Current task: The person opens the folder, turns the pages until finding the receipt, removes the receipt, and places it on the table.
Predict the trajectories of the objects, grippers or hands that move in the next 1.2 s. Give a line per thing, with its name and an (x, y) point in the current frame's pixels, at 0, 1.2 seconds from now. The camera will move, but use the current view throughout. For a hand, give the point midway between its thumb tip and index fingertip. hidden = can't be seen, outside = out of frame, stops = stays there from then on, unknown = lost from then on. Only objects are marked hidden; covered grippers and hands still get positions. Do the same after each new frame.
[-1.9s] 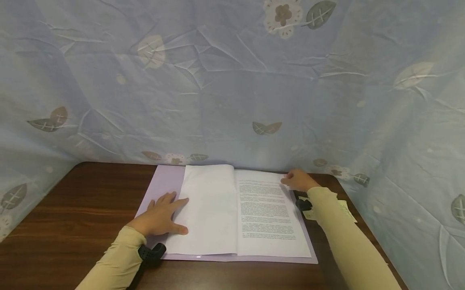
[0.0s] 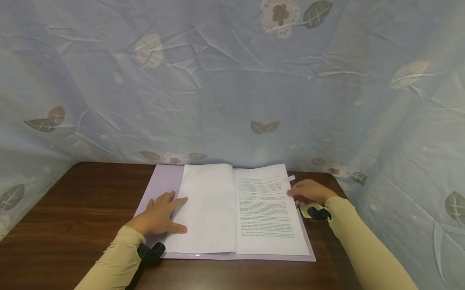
right hand: (287, 195) (292, 204)

